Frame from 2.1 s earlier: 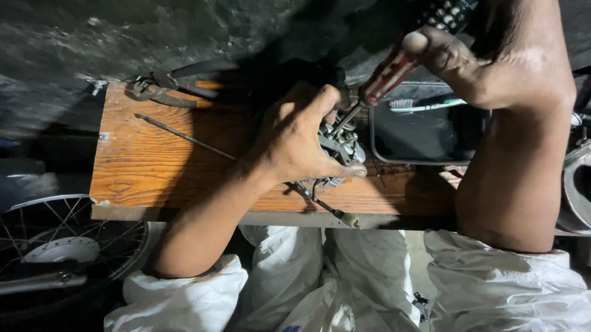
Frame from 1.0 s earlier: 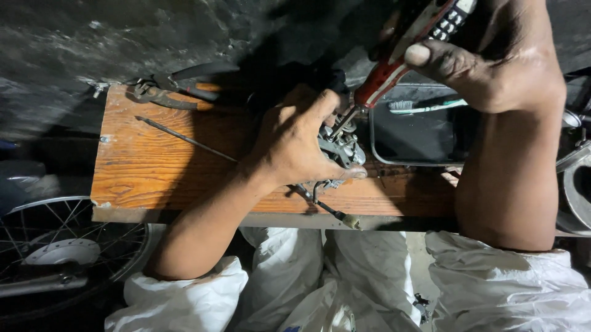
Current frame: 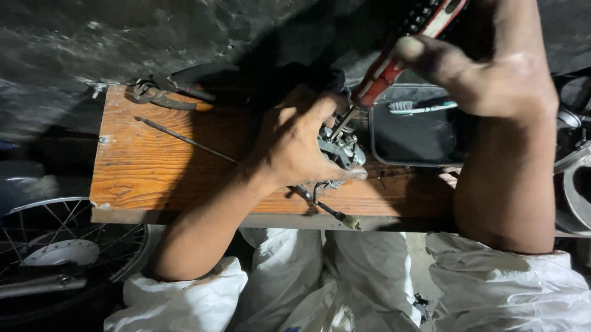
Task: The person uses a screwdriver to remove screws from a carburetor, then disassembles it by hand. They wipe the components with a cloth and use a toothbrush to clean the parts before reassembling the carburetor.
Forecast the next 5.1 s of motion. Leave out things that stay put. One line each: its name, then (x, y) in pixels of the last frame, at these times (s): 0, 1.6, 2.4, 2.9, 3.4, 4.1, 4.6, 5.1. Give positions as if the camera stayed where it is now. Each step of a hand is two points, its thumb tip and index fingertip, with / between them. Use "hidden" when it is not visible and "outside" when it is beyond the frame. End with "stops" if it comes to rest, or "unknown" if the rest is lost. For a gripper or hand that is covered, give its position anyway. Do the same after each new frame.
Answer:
red, white and black screwdriver: (390, 65) hidden (393, 62) (395, 67) (404, 70) (397, 69) stops
left hand: (360, 175)/(330, 122) (361, 174)/(330, 119) (362, 180)/(335, 121) (361, 175)/(336, 117) (359, 175)/(345, 115) (360, 175)/(343, 113) (359, 173)/(340, 117) (359, 176)/(330, 122)

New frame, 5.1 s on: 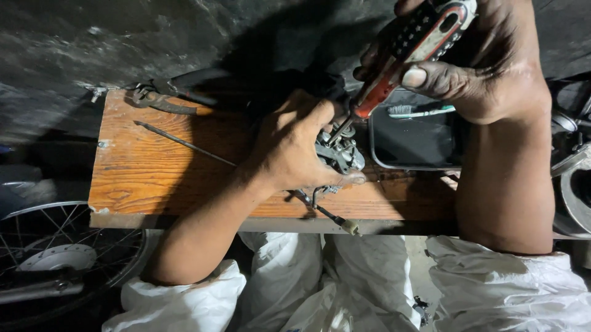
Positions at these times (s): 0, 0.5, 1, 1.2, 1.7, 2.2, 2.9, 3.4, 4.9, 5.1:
red, white and black screwdriver: (393, 74) (392, 75) (392, 72) (393, 69) (397, 74) (397, 77) (390, 66) (389, 70) hidden (380, 69)
left hand: (358, 180)/(328, 127) (357, 181)/(334, 122) (361, 173)/(333, 124) (363, 182)/(332, 128) (367, 178)/(330, 125) (362, 176)/(335, 124) (363, 174)/(332, 129) (364, 170)/(343, 119) (362, 160)/(332, 117) (363, 161)/(332, 115)
right hand: (407, 75)/(410, 13) (404, 77)/(416, 15) (387, 66)/(394, 57) (399, 62)/(402, 56) (410, 74)/(403, 61) (397, 73)/(410, 56) (381, 48)/(399, 54) (376, 49)/(392, 62) unknown

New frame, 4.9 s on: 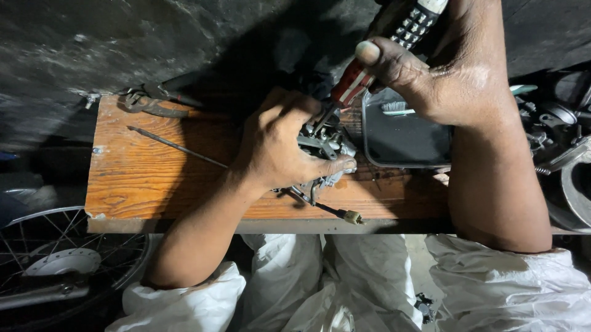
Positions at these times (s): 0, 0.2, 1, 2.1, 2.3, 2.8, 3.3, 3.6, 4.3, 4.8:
red, white and black screwdriver: hidden (366, 67) (436, 57) (420, 64) (420, 64) (408, 73) (394, 101) (391, 108) (395, 118) (383, 116)
metal carburetor: (321, 148) (321, 148) (317, 147) (316, 153) (316, 152) (314, 155) (316, 160) (317, 153) (313, 157) (313, 157)
blue plaid cloth: hidden hidden hidden hidden hidden hidden (281, 179) (281, 179) (281, 179) (251, 142)
left hand: (353, 159)/(321, 117) (353, 160)/(321, 115) (349, 157)/(318, 117) (306, 146)/(317, 112) (306, 145)/(315, 102) (309, 139)/(311, 105) (311, 129)/(289, 101) (336, 165)/(301, 118) (273, 102)/(227, 91) (277, 136)/(264, 131)

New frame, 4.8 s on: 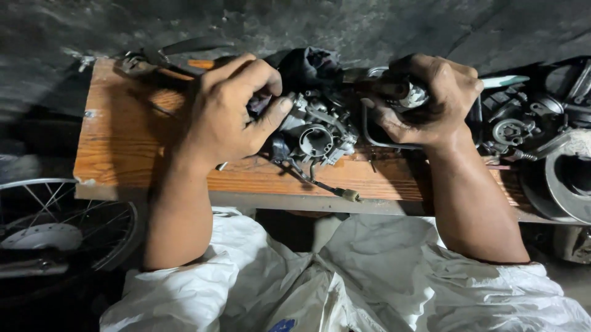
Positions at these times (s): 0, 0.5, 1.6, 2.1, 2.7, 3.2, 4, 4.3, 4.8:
red, white and black screwdriver: (388, 90) (376, 94) (383, 90) (379, 89) (379, 91) (377, 89) (387, 86) stops
metal carburetor: (314, 132) (312, 131) (282, 124) (283, 120) (283, 113) (289, 123) (297, 132) stops
blue plaid cloth: (259, 103) (258, 146) (269, 145) (273, 141) (263, 128) (275, 141) (274, 165) (272, 170) (264, 176)
left hand: (285, 100)/(272, 94) (274, 181)/(293, 95) (286, 169)/(270, 85) (294, 156)/(271, 83) (294, 138)/(270, 68) (284, 151)/(263, 112) (272, 162)/(280, 127) (257, 167)/(280, 133) (260, 168)/(268, 171)
right hand: (374, 98)/(401, 68) (374, 102)/(391, 71) (377, 100)/(396, 67) (374, 100)/(393, 67) (376, 100)/(391, 71) stops

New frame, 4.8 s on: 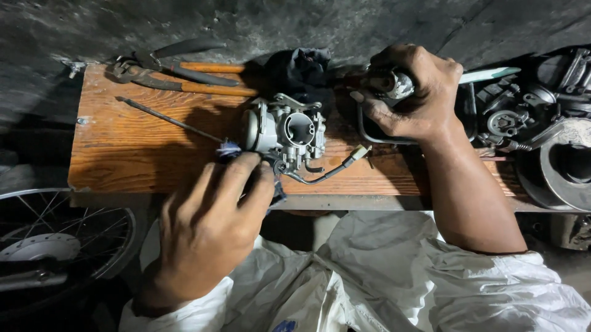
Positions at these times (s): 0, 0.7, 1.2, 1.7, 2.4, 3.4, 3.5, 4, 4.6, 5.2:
red, white and black screwdriver: (377, 83) (376, 84) (378, 85) (383, 74) (363, 62) stops
metal carburetor: (288, 132) (288, 132) (292, 126) (280, 126) (283, 125) (282, 124) (279, 124) (280, 124) (273, 127) (280, 126)
blue plaid cloth: (259, 177) (291, 185) (313, 190) (303, 189) (306, 190) (312, 191) (310, 190) (313, 180) (322, 174) (311, 162)
left hand: (254, 170)/(263, 172) (301, 180)/(294, 193) (291, 150)/(279, 158) (278, 146)/(278, 138) (294, 150)/(285, 142) (327, 180)/(282, 153) (320, 187)/(283, 149) (304, 159)/(293, 140) (313, 181)/(300, 128) (294, 171)/(299, 127)
right hand: (361, 93)/(379, 69) (360, 93)/(378, 68) (356, 94)/(376, 69) (370, 81)/(397, 46) (369, 61)/(432, 32) (318, 162)/(304, 150) (319, 161)/(312, 153) (321, 129)/(318, 130) (345, 129)/(330, 136) (329, 166)/(346, 162)

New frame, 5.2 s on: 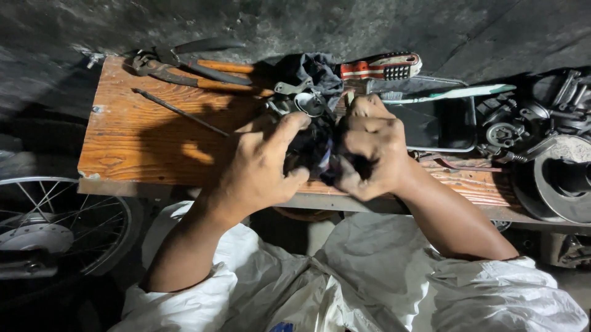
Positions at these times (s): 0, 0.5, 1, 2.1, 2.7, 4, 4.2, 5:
metal carburetor: (301, 118) (305, 116) (300, 109) (291, 121) (288, 127) (289, 125) (289, 125) (295, 123)
blue plaid cloth: (325, 155) (403, 116) (341, 124) (192, 85) (215, 157) (183, 151) stops
left hand: (305, 166)/(314, 123) (326, 163)/(314, 122) (328, 155)/(319, 126) (178, 110)/(163, 58) (236, 178)/(208, 120) (296, 172)/(269, 93) (296, 166)/(267, 81) (289, 160)/(265, 95)
right hand: (341, 161)/(356, 159) (475, 94)/(456, 79) (368, 136)/(351, 119) (312, 151)/(316, 127) (310, 153)/(311, 125) (309, 151)/(316, 115) (320, 156)/(326, 105) (316, 161)/(318, 104)

